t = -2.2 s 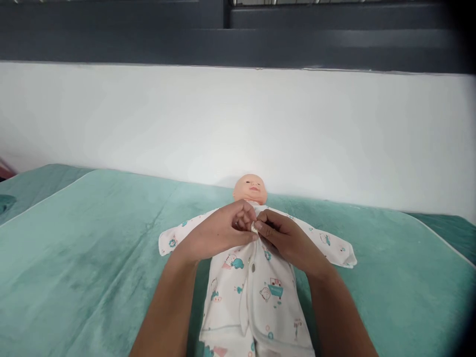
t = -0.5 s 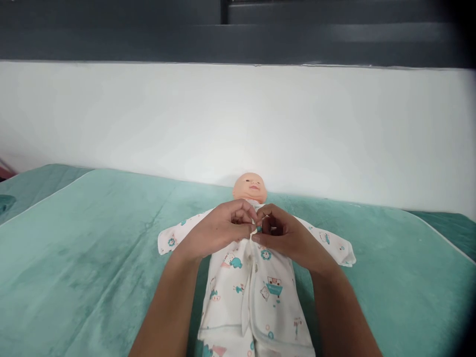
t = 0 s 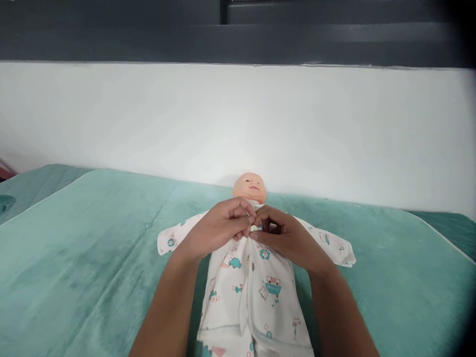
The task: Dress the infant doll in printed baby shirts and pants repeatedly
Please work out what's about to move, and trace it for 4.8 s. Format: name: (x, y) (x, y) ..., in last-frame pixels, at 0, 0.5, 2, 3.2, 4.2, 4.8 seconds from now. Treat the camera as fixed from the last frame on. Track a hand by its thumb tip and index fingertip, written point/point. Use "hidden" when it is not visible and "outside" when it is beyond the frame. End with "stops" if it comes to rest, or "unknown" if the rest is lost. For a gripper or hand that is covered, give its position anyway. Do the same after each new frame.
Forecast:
white printed baby shirt: (252, 258) (252, 257) (255, 269) (262, 274) (259, 273) (258, 271)
left hand: (253, 220)/(256, 223) (248, 212)/(247, 219) (258, 282)/(256, 287) (264, 281)/(259, 281) (263, 279)/(262, 283) (254, 281)/(259, 284)
right hand: (254, 231)/(255, 231) (257, 226)/(250, 226) (271, 283)/(279, 303) (270, 283)/(267, 283) (260, 296)/(269, 286) (263, 286)/(263, 291)

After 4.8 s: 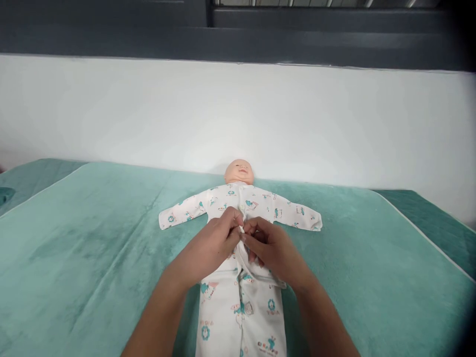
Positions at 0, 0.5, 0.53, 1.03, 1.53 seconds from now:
left hand: (237, 231)/(241, 233) (235, 230)/(229, 249) (235, 231)/(229, 249) (229, 237)/(225, 242) (235, 234)/(236, 242)

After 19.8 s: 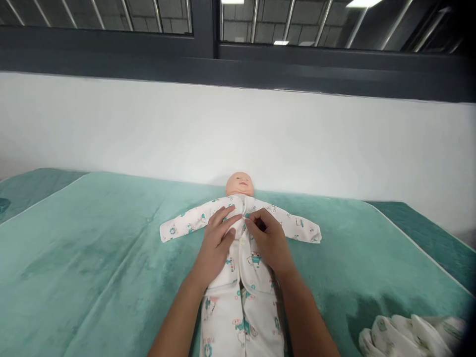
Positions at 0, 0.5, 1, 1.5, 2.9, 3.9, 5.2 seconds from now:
left hand: (233, 228)/(243, 216) (233, 229)/(242, 215) (233, 228)/(242, 217) (232, 230)/(243, 220) (240, 236)/(244, 242) (236, 234)/(241, 243) (211, 220)/(216, 208)
right hand: (251, 219)/(252, 227) (249, 223)/(247, 227) (251, 222)/(251, 226) (247, 222)/(246, 227) (250, 244)/(256, 255) (249, 234)/(245, 242) (252, 221)/(250, 205)

